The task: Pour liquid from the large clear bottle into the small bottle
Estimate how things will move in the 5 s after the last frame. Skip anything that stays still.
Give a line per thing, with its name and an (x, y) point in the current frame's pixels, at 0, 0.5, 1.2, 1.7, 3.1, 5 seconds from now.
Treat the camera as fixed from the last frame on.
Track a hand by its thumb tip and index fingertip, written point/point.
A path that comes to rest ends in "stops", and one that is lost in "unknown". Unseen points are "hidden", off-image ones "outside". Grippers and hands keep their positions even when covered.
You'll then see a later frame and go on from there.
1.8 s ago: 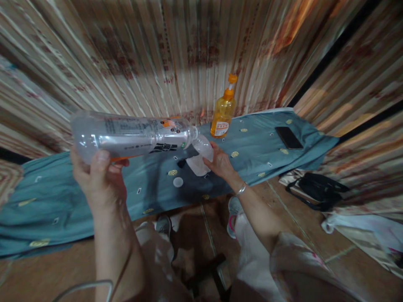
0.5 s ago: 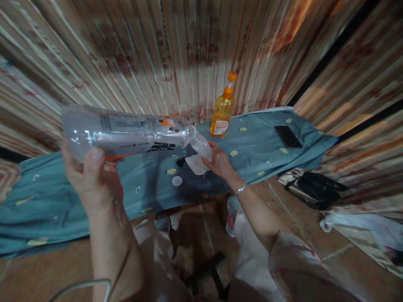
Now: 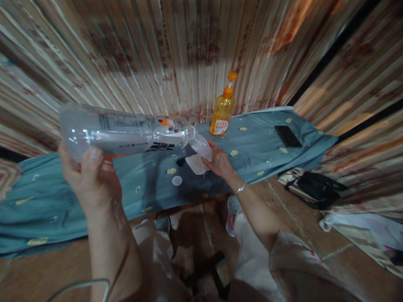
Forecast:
large clear bottle with orange label: (127, 133) (128, 132) (131, 128) (132, 124) (129, 122) (134, 114)
left hand: (111, 157)/(89, 138) (111, 155)/(91, 133) (111, 150)/(94, 125) (109, 145)/(97, 120) (107, 147)/(89, 119) (113, 138)/(83, 98)

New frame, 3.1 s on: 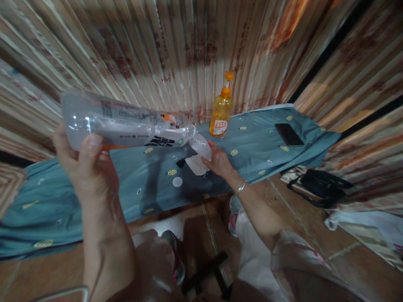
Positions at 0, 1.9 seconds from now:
large clear bottle with orange label: (127, 126) (131, 118)
left hand: (106, 151)/(88, 124) (111, 142)/(81, 104)

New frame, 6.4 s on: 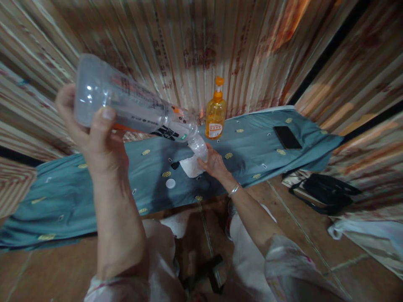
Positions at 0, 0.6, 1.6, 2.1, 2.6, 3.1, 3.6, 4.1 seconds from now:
large clear bottle with orange label: (135, 107) (135, 135) (157, 150) (157, 152) (141, 157) (139, 158) (139, 160) (137, 164)
small clear bottle with pink label: (198, 146) (199, 147) (202, 147) (206, 145) (207, 144) (208, 143) (209, 145) (208, 147)
left hand: (113, 123)/(79, 91) (113, 148)/(101, 133) (133, 162)/(138, 156) (131, 167)/(138, 161) (120, 173)/(128, 167) (116, 174)/(124, 168) (118, 177)/(126, 171) (119, 181)/(126, 174)
right hand: (198, 159)/(204, 144) (199, 159)/(203, 143) (198, 159)/(206, 142) (202, 155)/(208, 145) (201, 156)/(210, 147) (204, 156)/(211, 149) (204, 157)/(218, 142) (223, 154)/(221, 149)

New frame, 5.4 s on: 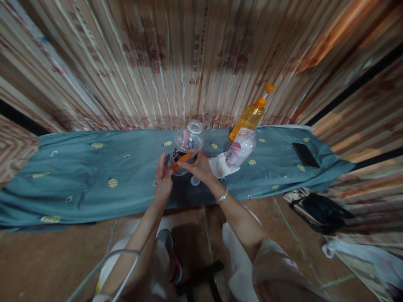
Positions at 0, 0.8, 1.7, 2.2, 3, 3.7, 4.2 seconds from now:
large clear bottle with orange label: (186, 148) (174, 150) stops
small clear bottle with pink label: (240, 148) (240, 148) (240, 148) (240, 148) (237, 145) (215, 143) (222, 153)
black bottle cap: hidden (198, 162) (213, 164) (218, 168) (225, 154) (203, 154) (210, 162)
white tissue: (222, 166) (222, 166) (222, 166) (222, 166) (222, 166) (236, 159) (258, 138)
left hand: (173, 166)/(165, 155) (163, 171)/(156, 164) (211, 166)/(205, 159) (224, 159)/(223, 159) (242, 160)/(230, 147) (221, 156)/(209, 146) (228, 167)/(216, 154)
right hand: (176, 162)/(187, 149) (205, 166)/(194, 156) (211, 169)/(210, 161) (256, 155)/(252, 150) (243, 158)/(236, 148) (217, 173)/(218, 162) (246, 143)/(240, 137)

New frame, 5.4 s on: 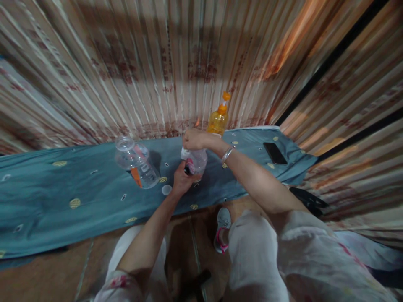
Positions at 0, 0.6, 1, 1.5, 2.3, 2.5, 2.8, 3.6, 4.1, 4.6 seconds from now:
black bottle cap: (188, 170) (187, 170) (186, 173) (184, 173) (184, 174) (184, 173) (184, 174) (184, 172) (182, 175) (178, 186)
white tissue: hidden (206, 152) (207, 165) (206, 169) (209, 156) (205, 153) (189, 148) (214, 157) (209, 165) (209, 171)
left hand: (201, 174)/(191, 162) (199, 173)/(189, 159) (194, 177)/(188, 160) (192, 175)/(187, 162) (193, 171)/(187, 162) (193, 173)/(188, 162) (194, 173)/(188, 163) (193, 172)/(188, 163) (195, 177)/(187, 161) (175, 170)/(179, 165)

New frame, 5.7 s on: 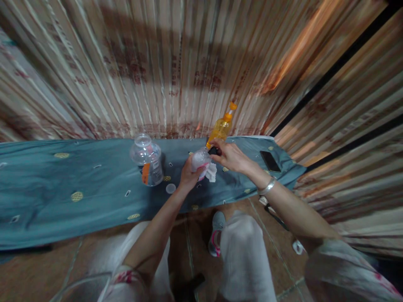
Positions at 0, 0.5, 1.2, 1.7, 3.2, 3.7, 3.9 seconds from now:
black bottle cap: (214, 151) (208, 148) (205, 150) (206, 149) (205, 149) (205, 150) hidden
right hand: (211, 156)/(208, 144) (210, 152)/(204, 149) (207, 153)/(205, 151) (207, 157)/(201, 149) (199, 155)/(205, 149) (200, 156)/(202, 147) (198, 152)/(203, 146)

